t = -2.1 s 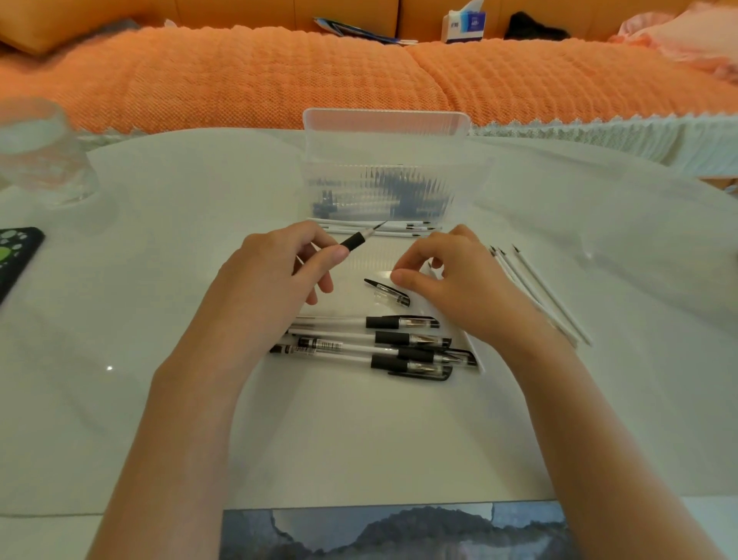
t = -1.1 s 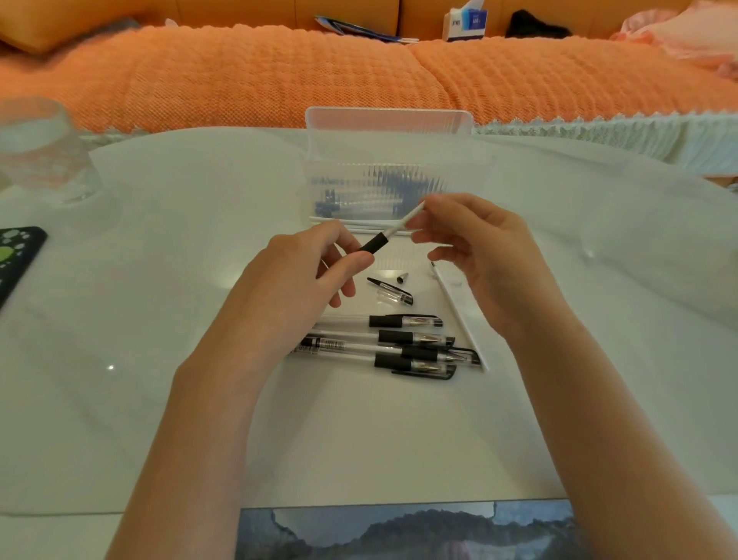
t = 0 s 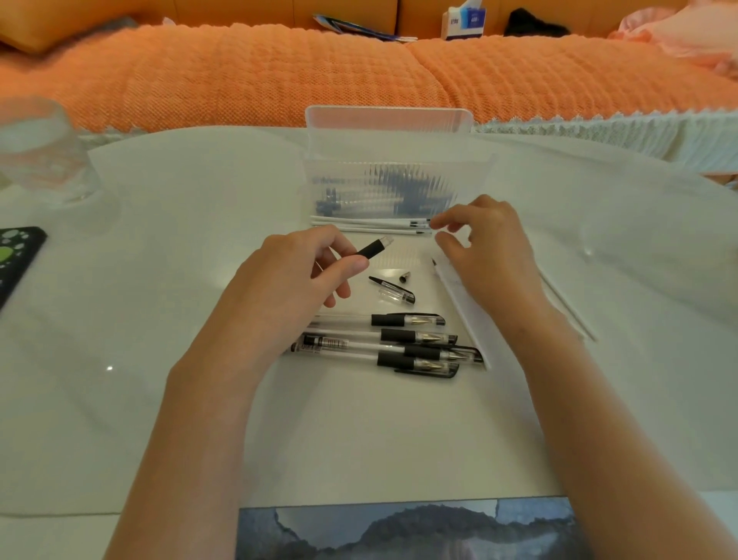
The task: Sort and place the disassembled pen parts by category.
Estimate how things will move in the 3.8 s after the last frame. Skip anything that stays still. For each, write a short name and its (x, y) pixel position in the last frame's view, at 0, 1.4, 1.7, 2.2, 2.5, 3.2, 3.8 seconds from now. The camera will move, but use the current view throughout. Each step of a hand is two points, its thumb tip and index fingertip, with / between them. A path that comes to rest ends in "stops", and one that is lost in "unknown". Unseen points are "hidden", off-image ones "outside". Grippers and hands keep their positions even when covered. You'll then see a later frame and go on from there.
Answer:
clear pen barrel with black grip: (369, 251) (309, 221) (308, 220) (300, 237) (333, 256) (338, 263) (323, 259)
white ink refill: (375, 225) (394, 210) (392, 209) (391, 232) (384, 253) (384, 255) (372, 244)
left hand: (369, 255)/(364, 267) (308, 231)/(313, 229) (306, 231)/(311, 229) (303, 246)/(309, 234) (339, 260)/(346, 252) (388, 253)/(387, 257) (365, 243)/(367, 250)
right hand: (443, 224)/(433, 214) (459, 219)/(453, 222) (458, 218)/(451, 221) (461, 230)/(450, 229) (410, 246)/(402, 249) (388, 238)/(386, 257) (443, 259)/(442, 256)

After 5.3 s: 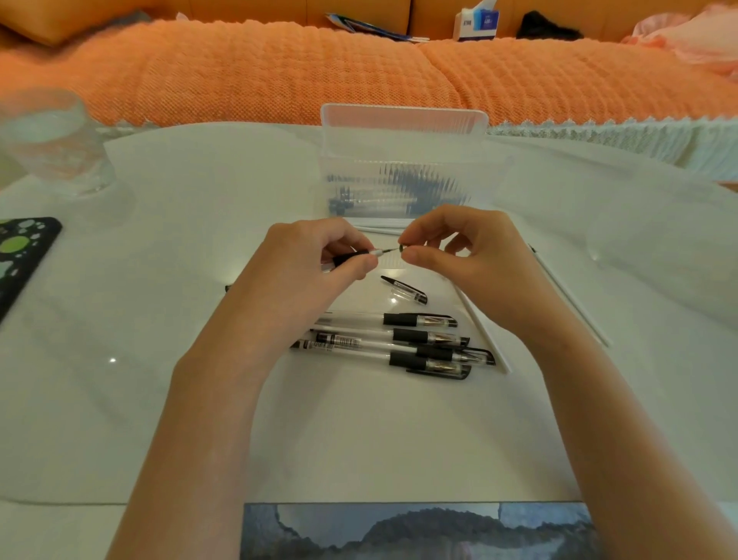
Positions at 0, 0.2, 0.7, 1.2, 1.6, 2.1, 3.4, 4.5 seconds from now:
clear pen barrel with black grip: (344, 259) (346, 260) (351, 264) (370, 257) (339, 260) (365, 257) (354, 247) (368, 254)
clear pen cap with black clip: (405, 291) (405, 291) (405, 291) (405, 291) (405, 291) (405, 291) (405, 291) (412, 250)
metal cone pen tip: (404, 247) (397, 251) (394, 260) (390, 253) (391, 260) (392, 255) (396, 242) hidden
left hand: (382, 257)/(384, 251) (386, 261)/(387, 252) (391, 272)/(384, 245) (381, 244)/(387, 250) (384, 257)/(387, 245) (378, 266)/(373, 257) (367, 255)/(367, 241) (380, 260)/(383, 251)
right hand: (400, 249)/(398, 242) (394, 251)/(393, 244) (392, 237)/(384, 244) (392, 239)/(391, 263) (383, 262)/(384, 258) (390, 249)/(392, 258) (391, 273)/(400, 270) (398, 262)/(402, 248)

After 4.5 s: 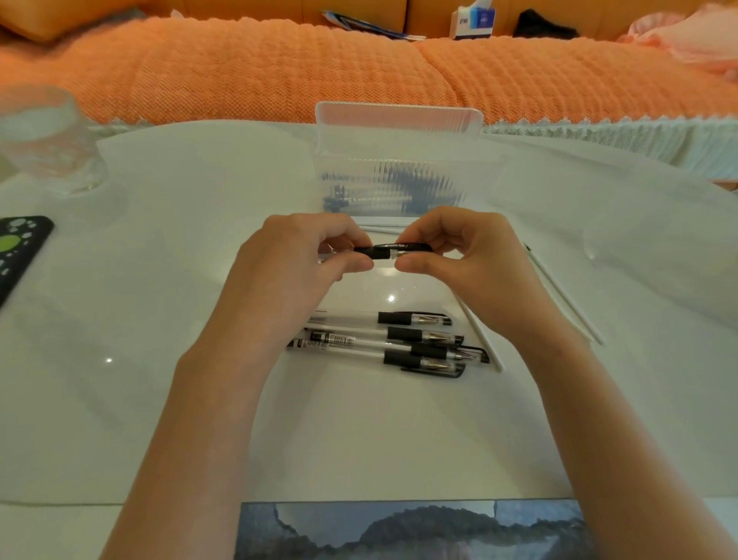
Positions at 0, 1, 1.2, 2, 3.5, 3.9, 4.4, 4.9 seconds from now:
clear pen barrel with black grip: (362, 252) (375, 222) (384, 157) hidden hidden hidden hidden hidden
clear pen cap with black clip: (406, 248) (417, 210) (431, 149) hidden hidden hidden hidden hidden
clear pen barrel with black grip: (363, 318) (363, 318) (363, 318) (383, 275) (371, 263) (363, 265) (359, 268) (337, 260)
clear pen cap with black clip: (430, 319) (430, 319) (432, 308) (438, 264) (411, 253) (406, 252) (406, 253) (394, 306)
left hand: (374, 258)/(377, 250) (377, 225)/(388, 213) (380, 163)/(392, 147) (421, 120)/(433, 125) (409, 262)/(408, 255) (417, 254)/(405, 260) (419, 259)/(398, 253) (371, 261)/(357, 246)
right hand: (392, 260)/(397, 246) (403, 289)/(404, 281) (406, 315)/(408, 299) (420, 267)/(418, 265) (423, 251)/(418, 256) (419, 252)/(412, 254) (425, 250)/(414, 248) (398, 314)/(394, 300)

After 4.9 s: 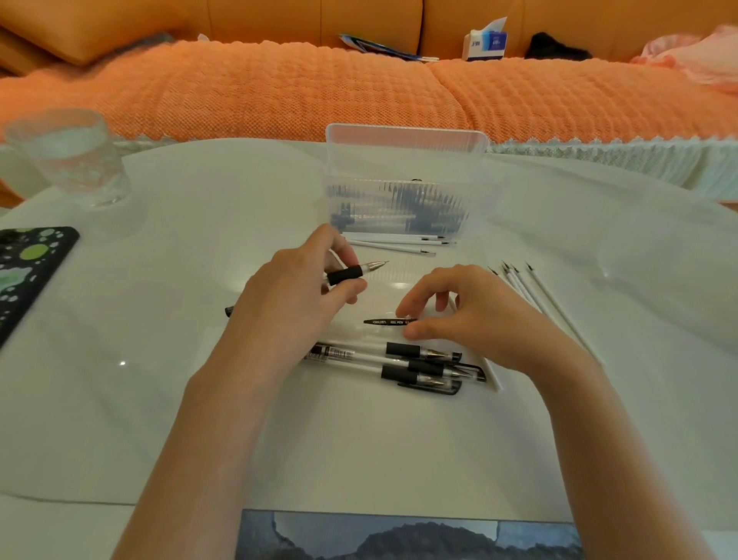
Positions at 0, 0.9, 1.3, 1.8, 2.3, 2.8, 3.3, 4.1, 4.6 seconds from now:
clear pen barrel with black grip: (339, 276) (356, 283) (386, 285) (359, 287) (372, 274) (366, 264) (378, 260) (379, 271) (375, 270)
metal cone pen tip: (376, 266) (396, 282) (398, 284) (400, 282) (409, 271) (399, 293) (389, 314) stops
white ink refill: hidden hidden hidden hidden (391, 270) (383, 255) (391, 249) (497, 322) hidden
left hand: (372, 278)/(358, 263) (400, 292)/(396, 270) (395, 282)/(382, 268) (395, 294)/(385, 272) (368, 267)/(365, 285) (366, 263)/(360, 271) (381, 262)/(375, 263) (379, 273)/(376, 276) (374, 272)/(371, 275)
right hand: (397, 330)/(393, 316) (391, 283)/(391, 281) (393, 288)/(393, 282) (394, 286)/(395, 278) (406, 274)/(405, 272) (378, 306)/(380, 302) (402, 244)/(392, 246) (478, 249)/(475, 258) (450, 242)/(442, 234)

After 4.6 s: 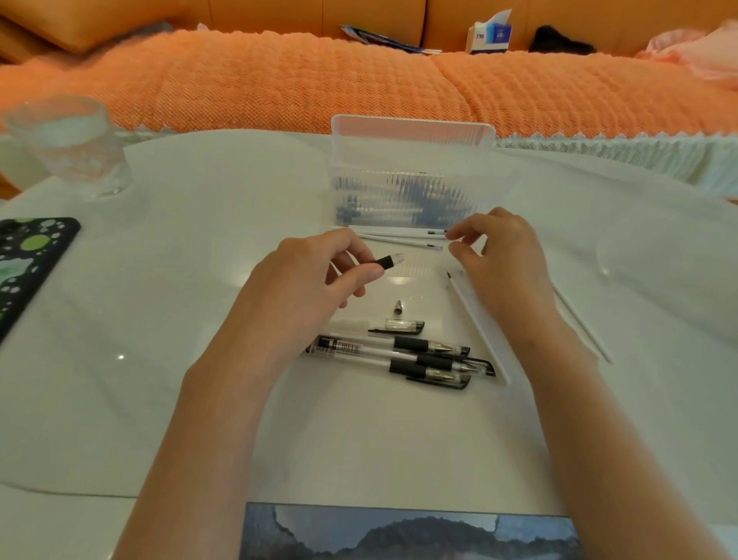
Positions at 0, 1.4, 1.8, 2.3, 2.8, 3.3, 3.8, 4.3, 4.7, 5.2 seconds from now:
clear pen barrel with black grip: (384, 263) (309, 221) (306, 237) (351, 271) (348, 272) (333, 268) (329, 270) (331, 270) (332, 272) (337, 273)
metal cone pen tip: (398, 307) (398, 307) (398, 307) (398, 307) (398, 307) (398, 307) (398, 307) (398, 307) (392, 296) (395, 264)
white ink refill: (398, 242) (388, 220) (393, 237) (384, 265) (390, 267) (380, 256) (376, 260) (373, 261) (376, 263) (381, 266)
left hand: (383, 265)/(380, 268) (311, 227)/(306, 225) (314, 245)/(309, 236) (391, 271)/(391, 256) (396, 263)/(387, 263) (379, 257)/(371, 262) (375, 258)/(367, 261) (369, 266)/(369, 262) (370, 269)/(370, 264) (375, 275)/(372, 264)
right hand: (457, 236)/(449, 228) (456, 233)/(451, 238) (460, 243)/(453, 244) (394, 262)/(390, 260) (395, 252)/(392, 269) (442, 258)/(441, 258) (465, 269)/(457, 271) (403, 298)/(385, 287) (390, 294)/(386, 294) (394, 261)/(392, 259)

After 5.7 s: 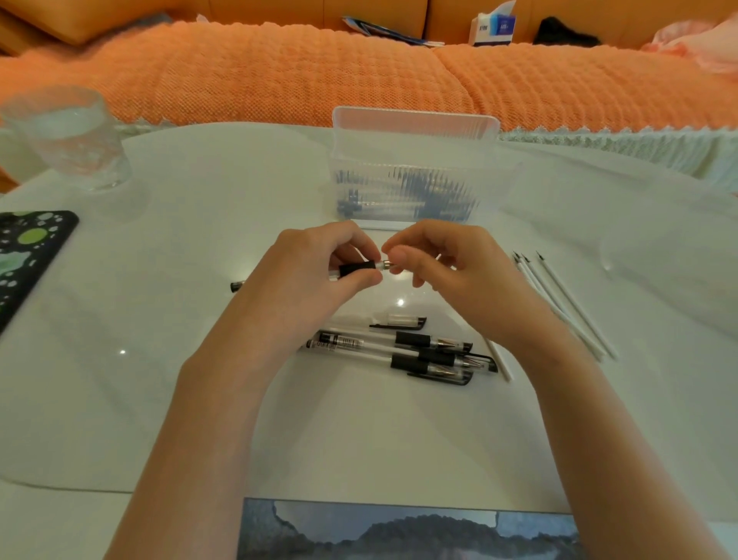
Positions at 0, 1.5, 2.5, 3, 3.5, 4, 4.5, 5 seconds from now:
clear pen barrel with black grip: (348, 269) (372, 252) (356, 251) (358, 255) (359, 256) (359, 258) (358, 258) (375, 257)
metal cone pen tip: (387, 264) (399, 245) (400, 246) (402, 249) (405, 249) (407, 256) stops
left hand: (389, 274)/(387, 258) (376, 234)/(381, 253) (375, 261)/(368, 245) (377, 263)/(371, 249) (377, 266)/(371, 251) (378, 268)/(372, 253) (374, 268)/(370, 254) (369, 250)/(371, 265)
right hand: (389, 251)/(380, 252) (403, 229)/(400, 250) (406, 227)/(402, 251) (405, 239)/(409, 227) (401, 247)/(404, 244) (407, 235)/(403, 260) (399, 251)/(402, 256) (404, 251)/(406, 254)

